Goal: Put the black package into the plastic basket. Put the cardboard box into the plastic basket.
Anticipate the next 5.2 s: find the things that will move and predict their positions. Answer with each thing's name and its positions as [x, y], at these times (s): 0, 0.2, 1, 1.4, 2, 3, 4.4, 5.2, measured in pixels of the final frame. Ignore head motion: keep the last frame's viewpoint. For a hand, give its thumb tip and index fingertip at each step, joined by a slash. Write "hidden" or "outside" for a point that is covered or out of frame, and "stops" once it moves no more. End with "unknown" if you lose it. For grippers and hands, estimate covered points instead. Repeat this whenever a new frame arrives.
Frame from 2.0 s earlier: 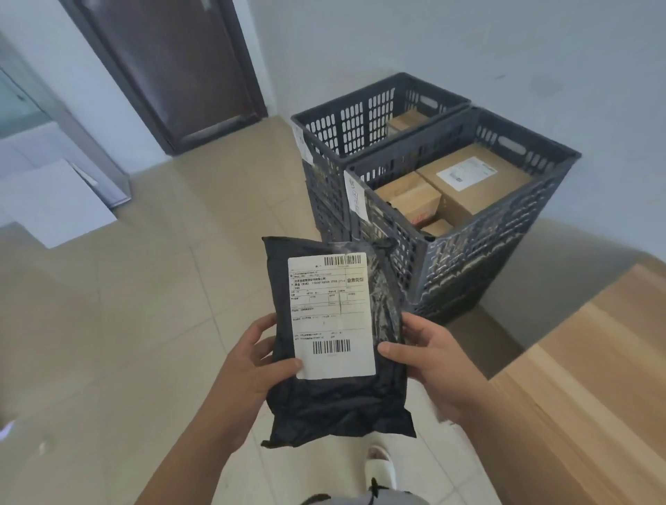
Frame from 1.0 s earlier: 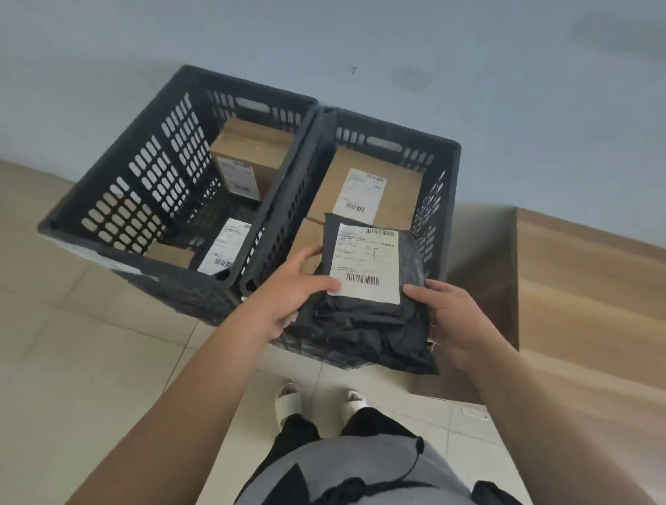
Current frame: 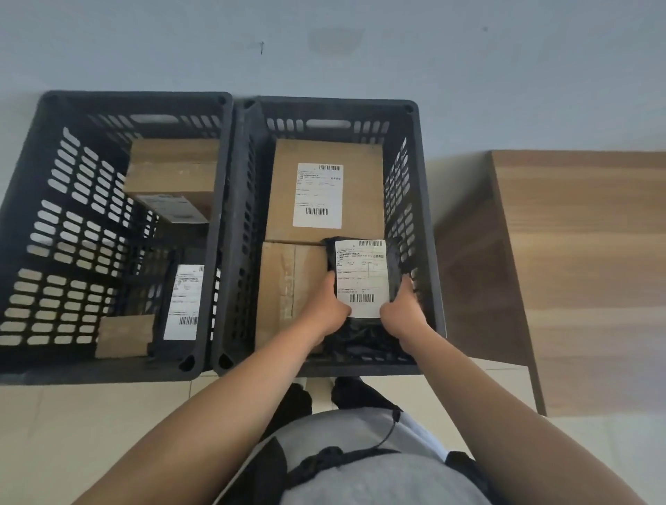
crinkled black mailer package: [362, 292] [362, 291] [360, 298] [359, 298] [360, 294] [358, 300] [437, 369] hidden
left hand: [352, 306]/[353, 278] [346, 308]/[350, 271] [366, 320]/[364, 268] [362, 318]/[355, 265] [367, 340]/[362, 337] [345, 321]/[345, 264] [559, 408]/[588, 412] outside
right hand: [387, 307]/[407, 271] [388, 302]/[401, 270] [365, 322]/[373, 268] [369, 321]/[379, 270] [378, 330]/[374, 339] [381, 311]/[372, 261] [632, 438]/[626, 429] outside

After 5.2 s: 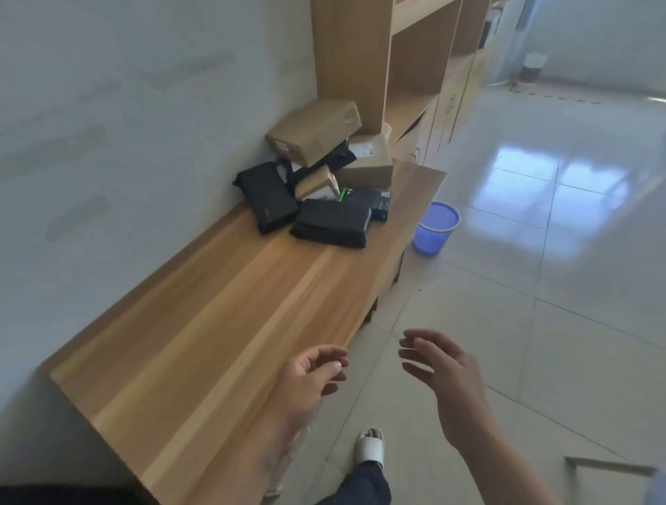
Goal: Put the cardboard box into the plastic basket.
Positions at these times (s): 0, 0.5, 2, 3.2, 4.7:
square cardboard box with label: [314, 130] [314, 130] [310, 110] [241, 312] [260, 238]
left hand: [335, 368]/[347, 360] [378, 211]/[386, 205] [317, 160]/[315, 156] [268, 307]/[188, 255] [284, 307]/[192, 307]
right hand: [416, 345]/[403, 340] [449, 215]/[437, 212] [349, 112]/[348, 107] [268, 244]/[188, 241] [345, 186]/[308, 192]

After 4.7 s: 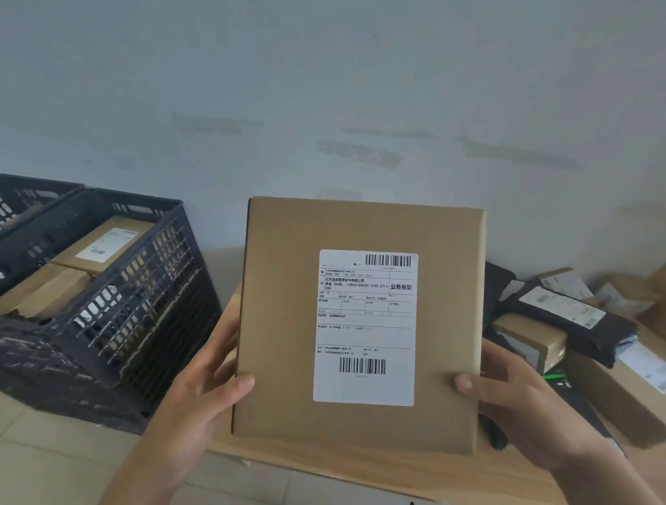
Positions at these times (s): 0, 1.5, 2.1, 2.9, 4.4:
square cardboard box with label: [360, 325] [262, 358] outside outside outside
left hand: [261, 396]/[251, 314] [192, 489]/[178, 449] outside outside outside
right hand: [459, 389]/[429, 344] [353, 345]/[324, 333] [149, 489]/[128, 471] outside outside

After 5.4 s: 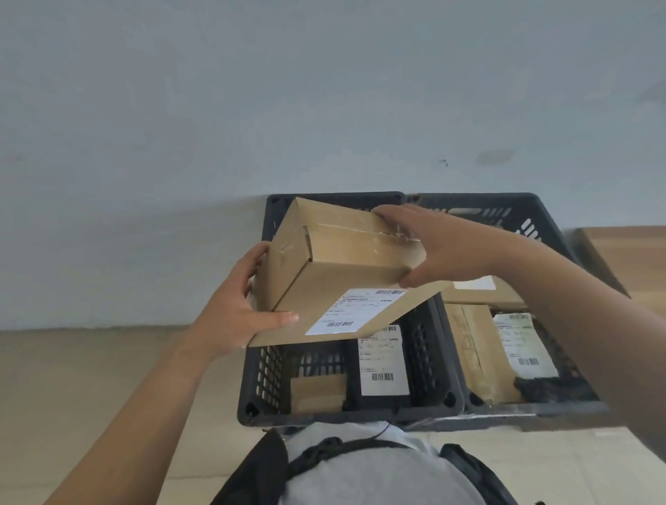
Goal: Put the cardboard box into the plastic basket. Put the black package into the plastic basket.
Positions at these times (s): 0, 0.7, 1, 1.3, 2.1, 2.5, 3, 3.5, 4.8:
square cardboard box with label: [343, 273] [346, 260] [353, 271] [352, 278] [352, 281] [350, 279] [351, 279] [355, 280] hidden
left hand: [299, 321]/[278, 245] [273, 347]/[257, 304] [283, 365]/[267, 326] [294, 373]/[271, 333] [294, 371]/[282, 342] [295, 371]/[282, 346] [293, 369]/[282, 342] [340, 339]/[349, 322] outside
right hand: [399, 283]/[371, 208] [388, 277]/[379, 218] [373, 280]/[357, 234] [367, 284]/[353, 248] [366, 287]/[352, 254] [363, 287]/[351, 252] [361, 287]/[352, 246] [380, 285]/[388, 260] outside

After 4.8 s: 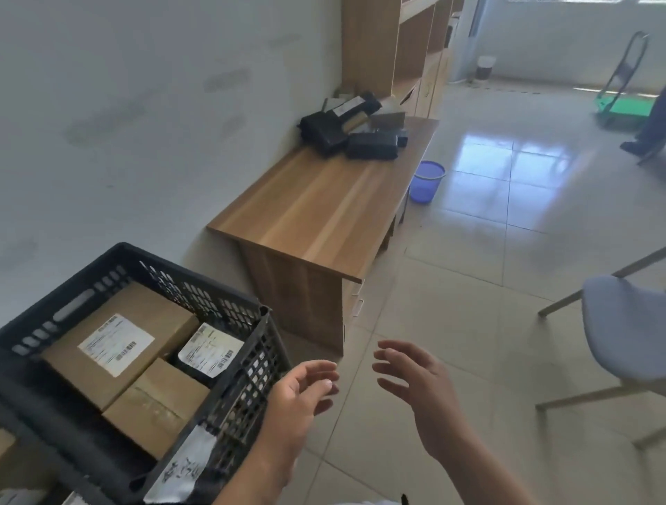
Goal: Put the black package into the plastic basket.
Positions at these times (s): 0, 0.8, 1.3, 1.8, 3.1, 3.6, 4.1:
boxy black mailer package: [371, 145] [371, 145] [371, 145] [371, 145] [394, 91] [410, 82] [426, 72]
left hand: [325, 385]/[336, 373] [410, 196]/[415, 191] [414, 166]/[419, 163] [388, 141]/[389, 139] [405, 108]/[399, 119] [424, 72]/[413, 78] [442, 59]/[423, 70]
right hand: [387, 353]/[378, 350] [476, 195]/[468, 191] [466, 152]/[459, 151] [416, 124]/[413, 124] [413, 79]/[401, 98] [430, 68]/[414, 87] [442, 65]/[429, 66]

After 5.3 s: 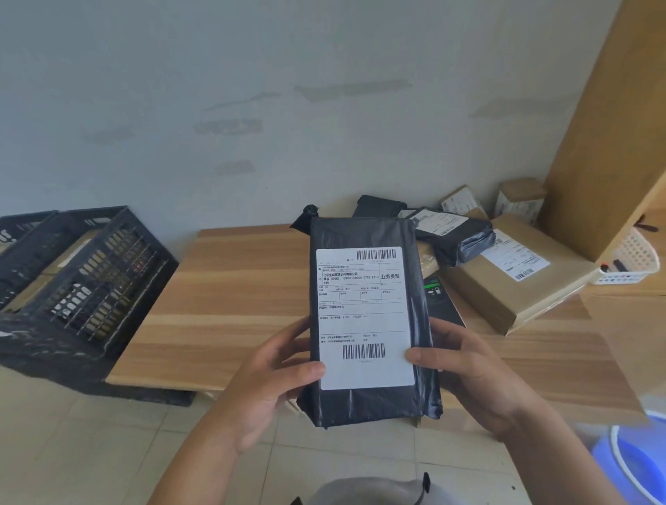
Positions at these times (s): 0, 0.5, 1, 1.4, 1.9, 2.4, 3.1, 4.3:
boxy black mailer package: [369, 321] [139, 424] outside outside outside outside [11, 286] [43, 291]
left hand: [327, 373]/[323, 320] outside/[79, 447] outside outside outside outside outside/[7, 285] [27, 287]/[48, 286]
right hand: [410, 359]/[390, 323] [145, 461]/[150, 412] outside outside outside outside [15, 263]/[32, 267] [34, 296]/[53, 287]

